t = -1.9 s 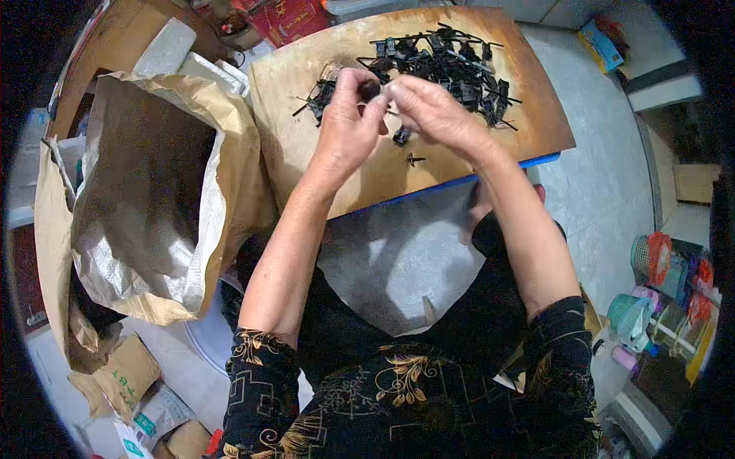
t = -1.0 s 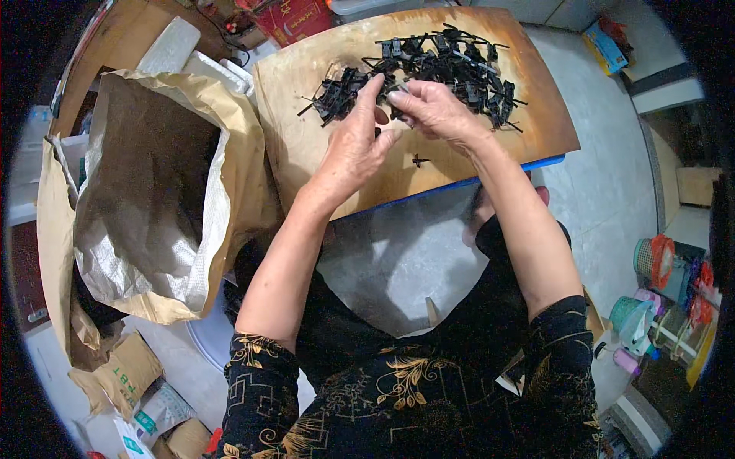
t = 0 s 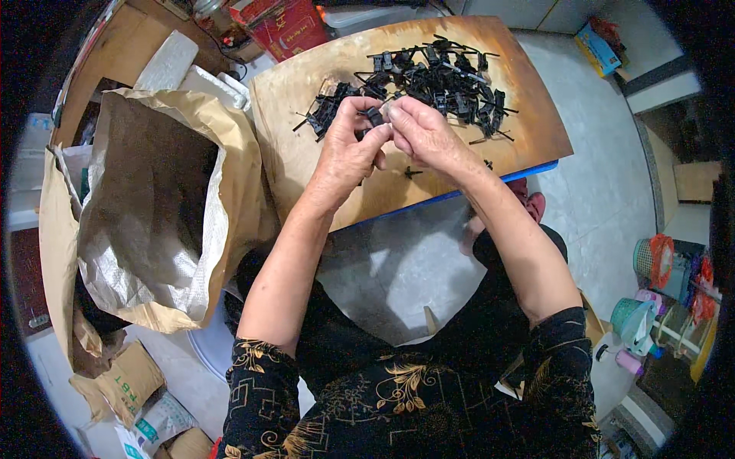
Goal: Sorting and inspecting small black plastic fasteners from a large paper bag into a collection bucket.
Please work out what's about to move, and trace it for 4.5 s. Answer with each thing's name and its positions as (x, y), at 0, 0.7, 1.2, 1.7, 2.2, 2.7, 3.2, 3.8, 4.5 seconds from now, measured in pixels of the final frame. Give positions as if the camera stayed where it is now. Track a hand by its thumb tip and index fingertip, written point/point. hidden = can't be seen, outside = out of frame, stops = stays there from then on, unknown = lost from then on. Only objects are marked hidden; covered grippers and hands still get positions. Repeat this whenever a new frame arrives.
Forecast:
small metal trimming blade: (387, 106) (369, 123) (378, 124) (379, 120) (400, 103) (370, 111) (390, 109) (394, 108) (386, 143)
bunch of black plastic fasteners: (361, 134) (347, 170) (358, 139) (354, 148) (350, 158) (336, 181) hidden hidden hidden
black plastic fastener: (374, 116) (359, 126) (368, 124) (370, 124) (364, 117) (359, 142) (369, 126) (389, 109) (369, 141)
left hand: (391, 125)/(379, 110) (372, 136)/(365, 120) (381, 135)/(373, 120) (383, 134)/(371, 113) (360, 114)/(364, 95) (357, 133)/(370, 117) (377, 133)/(381, 113) (389, 119)/(389, 103) (369, 152)/(370, 131)
right hand: (390, 109)/(384, 121) (373, 125)/(380, 143) (383, 130)/(386, 139) (382, 126)/(382, 128) (395, 112)/(380, 116) (365, 125)/(357, 130) (372, 120)/(374, 122) (399, 113)/(385, 111) (395, 142)/(377, 136)

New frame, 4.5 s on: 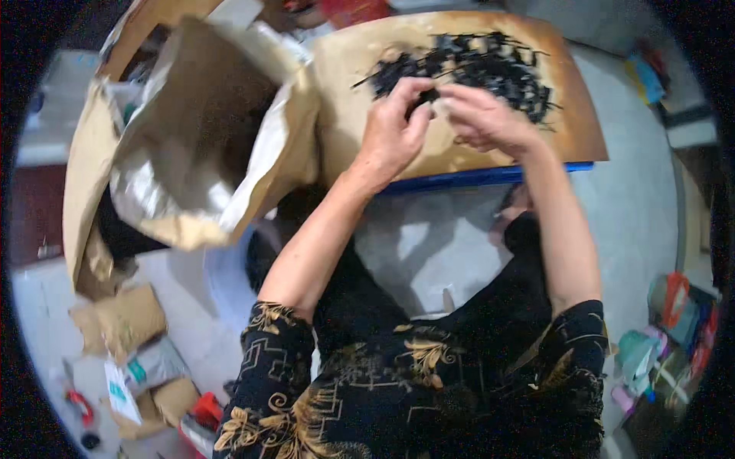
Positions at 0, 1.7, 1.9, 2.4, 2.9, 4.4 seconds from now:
small metal trimming blade: (440, 104) (464, 69) (450, 69) (451, 71) (439, 84) (466, 85)
black plastic fastener: hidden (403, 85) (420, 93) (447, 107) (424, 91) (432, 89)
left hand: (424, 108)/(428, 90) (396, 78)/(398, 86) (405, 77)/(417, 84) (438, 93)/(448, 79) (435, 101)/(429, 82) (424, 78)/(431, 63)
right hand: (449, 103)/(432, 98) (458, 73)/(453, 83) (448, 71)/(443, 76) (455, 83)/(446, 91) (444, 84)/(439, 95) (458, 93)/(449, 98)

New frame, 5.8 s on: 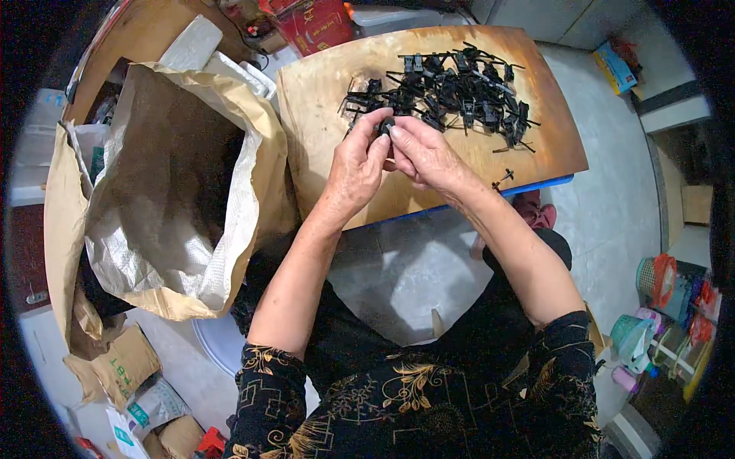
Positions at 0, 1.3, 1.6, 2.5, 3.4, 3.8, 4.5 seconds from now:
small metal trimming blade: (392, 130) hidden hidden (427, 126) (400, 138) (400, 128) (448, 118)
black plastic fastener: (386, 126) (366, 135) (375, 154) (387, 172) hidden hidden (404, 182)
black plastic fastener: (433, 119) (433, 119) (435, 127) (401, 118) (390, 137) (393, 130) (436, 146)
left hand: (386, 137)/(392, 116) (360, 112)/(366, 116) (374, 122)/(379, 128) (415, 129)/(400, 108) (407, 149)/(393, 133) (406, 137)/(395, 119) (432, 136)/(445, 125)
right hand: (394, 128)/(383, 132) (450, 134)/(450, 122) (449, 137)/(449, 129) (418, 140)/(420, 141) (404, 142)/(405, 145) (405, 134)/(406, 135) (439, 132)/(434, 134)

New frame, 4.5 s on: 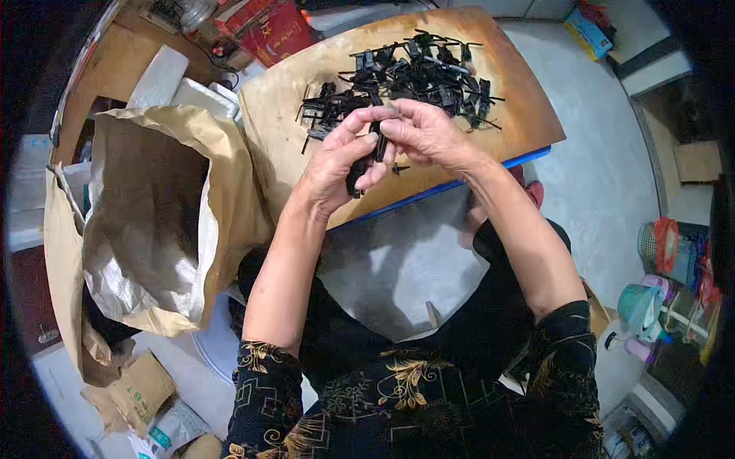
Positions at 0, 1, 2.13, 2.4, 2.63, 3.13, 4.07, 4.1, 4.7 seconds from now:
small metal trimming blade: (392, 109) (334, 126) (400, 96) (412, 91) (385, 92) (365, 106) (345, 127) (346, 127) (365, 139)
black plastic fastener: (378, 140) (331, 125) (350, 150) (359, 160) hidden hidden hidden hidden hidden
black plastic fastener: hidden hidden hidden hidden (383, 117) (355, 130) (334, 132) (335, 132) (354, 137)
left hand: (375, 131)/(390, 116) (334, 135)/(334, 117) (342, 113)/(348, 128) (356, 115)/(364, 132) (367, 136)/(353, 111) (370, 140)/(352, 104) (355, 134)/(341, 126) (355, 135)/(342, 127) (371, 147)/(359, 135)
right hand: (384, 124)/(381, 128) (336, 127)/(329, 128) (417, 111)/(434, 100) (401, 102)/(417, 99) (372, 104)/(379, 112) (354, 121)/(364, 124) (350, 125)/(352, 136) (350, 127)/(353, 138) (371, 144)/(375, 147)

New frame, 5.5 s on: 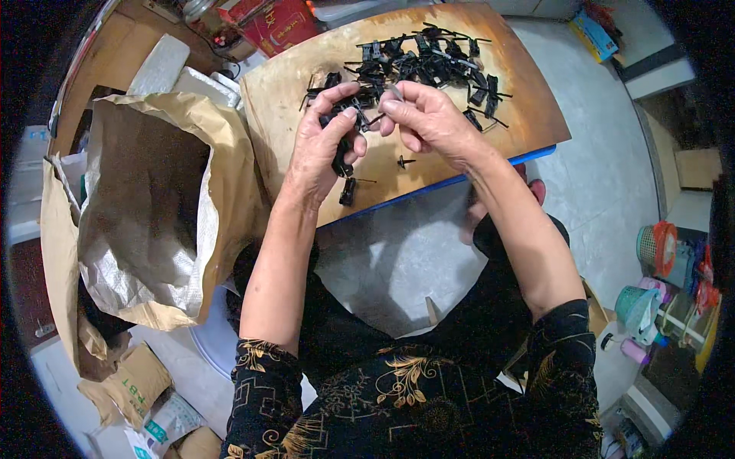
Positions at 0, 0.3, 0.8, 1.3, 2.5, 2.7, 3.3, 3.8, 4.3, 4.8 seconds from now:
small metal trimming blade: (394, 92) (368, 105) (364, 105) (346, 116) (418, 96) (408, 117) (388, 134) (366, 152) (375, 112) (360, 122)
black plastic fastener: (341, 164) (334, 179) hidden hidden hidden hidden hidden hidden hidden hidden
black plastic fastener: (356, 117) (359, 137) (343, 126) (337, 113) (323, 169) (243, 311) hidden hidden hidden hidden
black plastic fastener: (347, 192) (347, 192) (347, 192) (347, 192) (347, 192) (347, 192) (343, 175) (332, 157) (351, 121) (344, 121)
left hand: (355, 110)/(356, 94) (349, 127)/(364, 111) (353, 137)/(356, 114) (338, 127)/(336, 105) (325, 187)/(322, 155) (252, 304)/(241, 283) (240, 330)/(234, 321) (351, 188)/(323, 133) (370, 137)/(359, 106) (368, 132)/(354, 116)
right hand: (384, 104)/(381, 111) (369, 121)/(361, 123) (347, 122)/(349, 123) (350, 107)/(338, 117) (416, 98)/(414, 104) (406, 125)/(412, 124) (368, 169)/(378, 162) (357, 166)/(374, 177) (372, 111)/(377, 135) (365, 120)/(362, 131)

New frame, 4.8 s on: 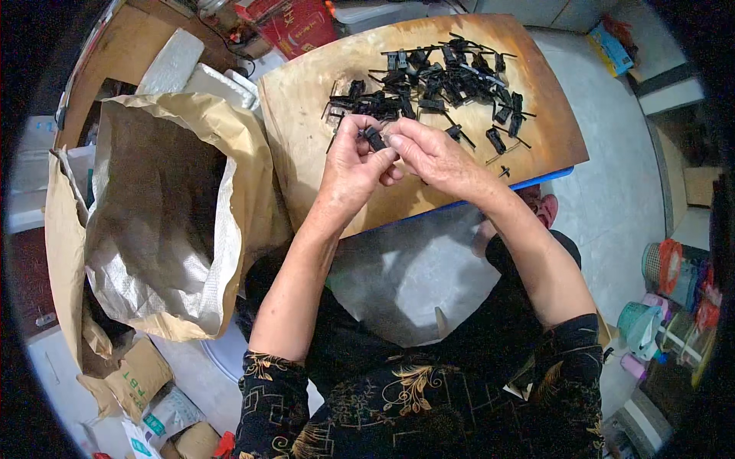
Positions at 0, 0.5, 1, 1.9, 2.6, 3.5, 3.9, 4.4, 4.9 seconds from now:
small metal trimming blade: (387, 138) (376, 136) (409, 121) (403, 120) (362, 131) (397, 132) (417, 122) (438, 112) (435, 135)
black plastic fastener: (374, 139) (368, 144) (373, 134) (388, 148) (355, 131) (390, 133) (380, 154) (372, 171) (367, 181)
black plastic fastener: (454, 134) (454, 134) (454, 134) (454, 134) (454, 134) (454, 134) (454, 134) (454, 134) (425, 131)
left hand: (394, 148)/(381, 130) (379, 151)/(367, 134) (368, 126)/(370, 106) (396, 154)/(399, 126) (361, 141)/(363, 119) (390, 142)/(389, 114) (374, 125)/(379, 128) (379, 140)/(379, 133) (378, 128)/(381, 132)
right hand: (393, 136)/(389, 146) (378, 144)/(385, 149) (406, 128)/(397, 131) (387, 131)/(387, 135) (364, 133)/(353, 133) (398, 134)/(398, 143) (441, 138)/(446, 129) (444, 125)/(446, 118) (433, 148)/(444, 150)

